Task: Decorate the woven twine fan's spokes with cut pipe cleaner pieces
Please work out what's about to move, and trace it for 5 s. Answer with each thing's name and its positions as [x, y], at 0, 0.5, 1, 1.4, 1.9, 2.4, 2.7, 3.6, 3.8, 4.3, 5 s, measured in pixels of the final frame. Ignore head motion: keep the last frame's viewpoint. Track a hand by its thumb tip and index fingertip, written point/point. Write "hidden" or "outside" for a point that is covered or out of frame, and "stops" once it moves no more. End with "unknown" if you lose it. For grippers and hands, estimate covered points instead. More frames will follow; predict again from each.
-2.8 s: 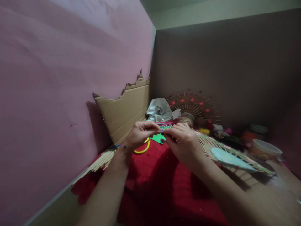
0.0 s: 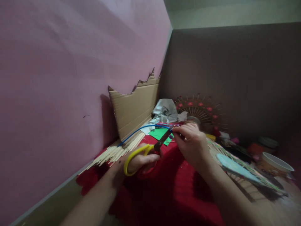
yellow and red handled scissors: [150, 151] [150, 150] [156, 156] [158, 157] stops
blue pipe cleaner: [143, 127] [124, 163] [124, 163] [124, 163] [124, 163] [124, 163] [138, 145] [162, 115] [157, 118] [165, 128] [168, 132]
left hand: [161, 157]/[160, 161] [156, 160]/[148, 166] [156, 158]/[152, 155] [167, 135]/[171, 132] [171, 136]/[173, 135] [171, 136]/[171, 140] [167, 135]/[164, 141] [161, 121]/[161, 121] [165, 125]/[165, 128] [173, 138]/[169, 139] [167, 136]/[171, 138]
right hand: [174, 132]/[171, 135] [171, 136]/[168, 137] [175, 132]/[172, 134] [175, 134]/[171, 136] [174, 136]/[172, 138] [173, 136]/[171, 139] [172, 137]/[170, 140] [176, 145]/[175, 143] [178, 144]/[176, 143] [178, 141]/[175, 142] [178, 137]/[176, 135]

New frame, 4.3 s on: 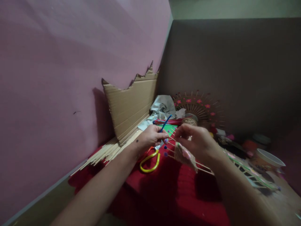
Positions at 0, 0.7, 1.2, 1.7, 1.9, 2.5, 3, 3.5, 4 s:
woven twine fan with pink flowers: [226, 158] [228, 158] [232, 159] [233, 159] [232, 159] [232, 159] [233, 158] [235, 158] [232, 157]
blue pipe cleaner: [164, 126] [167, 130] [131, 155] [131, 155] [131, 155] [179, 129] [180, 132] [182, 129] [180, 131]
left hand: [172, 136]/[168, 137] [166, 134]/[170, 136] [173, 138]/[177, 134] [172, 138]/[175, 136] [172, 138]/[175, 136] [177, 129]/[178, 132] [175, 138]/[177, 143] [180, 129]/[176, 135] [177, 137]/[174, 142]
right hand: [178, 139]/[175, 140] [178, 135]/[175, 133] [182, 133]/[177, 131] [182, 133]/[178, 131] [182, 133]/[178, 132] [180, 134]/[176, 137] [183, 133]/[178, 135] [184, 132]/[181, 135] [184, 130]/[178, 131]

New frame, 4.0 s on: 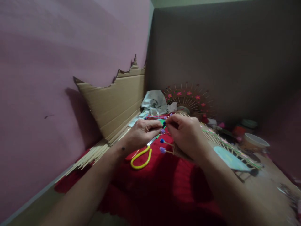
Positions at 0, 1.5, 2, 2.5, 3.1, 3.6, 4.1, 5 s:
yellow and red handled scissors: [145, 151] [145, 151] [147, 153] [121, 159] [125, 145] [129, 143] [133, 139] [140, 138]
woven twine fan with pink flowers: [214, 144] [214, 143] [216, 144] [214, 143] [208, 144] [208, 144] stops
blue pipe cleaner: [163, 125] [154, 123] [146, 122] [140, 127] [139, 130] [138, 131] [148, 134] [152, 136]
left hand: [163, 131]/[161, 137] [145, 127]/[150, 122] [146, 151]/[146, 146] [121, 162]/[126, 160] [126, 144]/[133, 140] [130, 144]/[135, 142] [131, 141]/[133, 139] [138, 140]/[132, 146]

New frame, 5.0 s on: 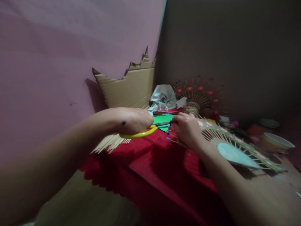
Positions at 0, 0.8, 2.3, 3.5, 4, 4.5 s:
yellow and red handled scissors: [150, 129] [153, 135] [157, 155] stops
woven twine fan with pink flowers: [220, 141] [217, 144] [220, 142] [213, 140] [215, 144] [215, 140]
blue pipe cleaner: [161, 128] [136, 118] [170, 116] [175, 118] [169, 113] [173, 119]
left hand: [149, 131]/[143, 136] [153, 132]/[151, 135] [167, 124]/[165, 125] [175, 120]/[178, 122] [171, 115]/[172, 119] [175, 119]/[176, 120]
right hand: [174, 122]/[172, 124] [173, 126]/[171, 129] [174, 125]/[170, 126] [179, 116]/[176, 115] [176, 127]/[174, 129] [181, 120]/[178, 118]

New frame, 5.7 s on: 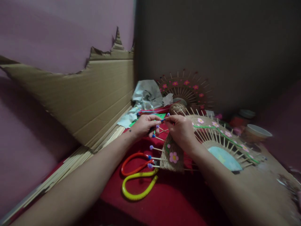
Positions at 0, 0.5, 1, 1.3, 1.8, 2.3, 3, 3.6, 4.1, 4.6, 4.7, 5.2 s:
blue pipe cleaner: [162, 122] [162, 123] [161, 123] [161, 124] [158, 124] [159, 125] [157, 124] [158, 127] [159, 125] [159, 125] [159, 125] [158, 129]
left hand: [162, 122]/[163, 123] [161, 124]/[162, 125] [160, 125]/[162, 126] [160, 125]/[162, 126] [159, 126]/[159, 128] [160, 126]/[160, 129] [160, 123]/[157, 126] [156, 130]/[156, 133] [160, 126]/[156, 129] [160, 130]/[153, 134] [161, 130]/[154, 135] [158, 134]/[159, 137]
right hand: [167, 121]/[163, 121] [167, 122]/[163, 120] [167, 122]/[161, 121] [166, 122]/[162, 122] [165, 123]/[161, 125] [165, 124]/[161, 126] [163, 126]/[159, 129] [162, 127]/[159, 130] [163, 126]/[160, 130] [164, 124]/[160, 127] [164, 124]/[160, 125] [161, 127]/[160, 130]

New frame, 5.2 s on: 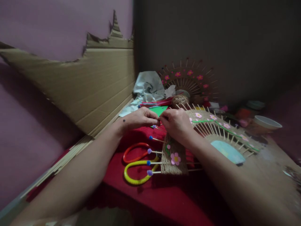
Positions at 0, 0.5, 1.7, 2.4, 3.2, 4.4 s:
yellow and red handled scissors: [145, 161] [145, 161] [131, 162] [157, 153] [160, 144] [128, 148]
woven twine fan with pink flowers: [207, 139] [211, 137] [214, 139] [218, 140] [218, 139] [214, 142]
blue pipe cleaner: [159, 119] [145, 122] [150, 124] [140, 125] [140, 123] [140, 132]
left hand: [159, 124]/[159, 128] [140, 108]/[141, 109] [140, 156]/[138, 177] [160, 155]/[175, 167] [168, 140]/[174, 149] [129, 154]/[122, 156]
right hand: [161, 117]/[161, 121] [164, 115]/[164, 118] [167, 117]/[163, 115] [167, 117]/[163, 116] [167, 118]/[162, 117] [162, 118]/[164, 121]

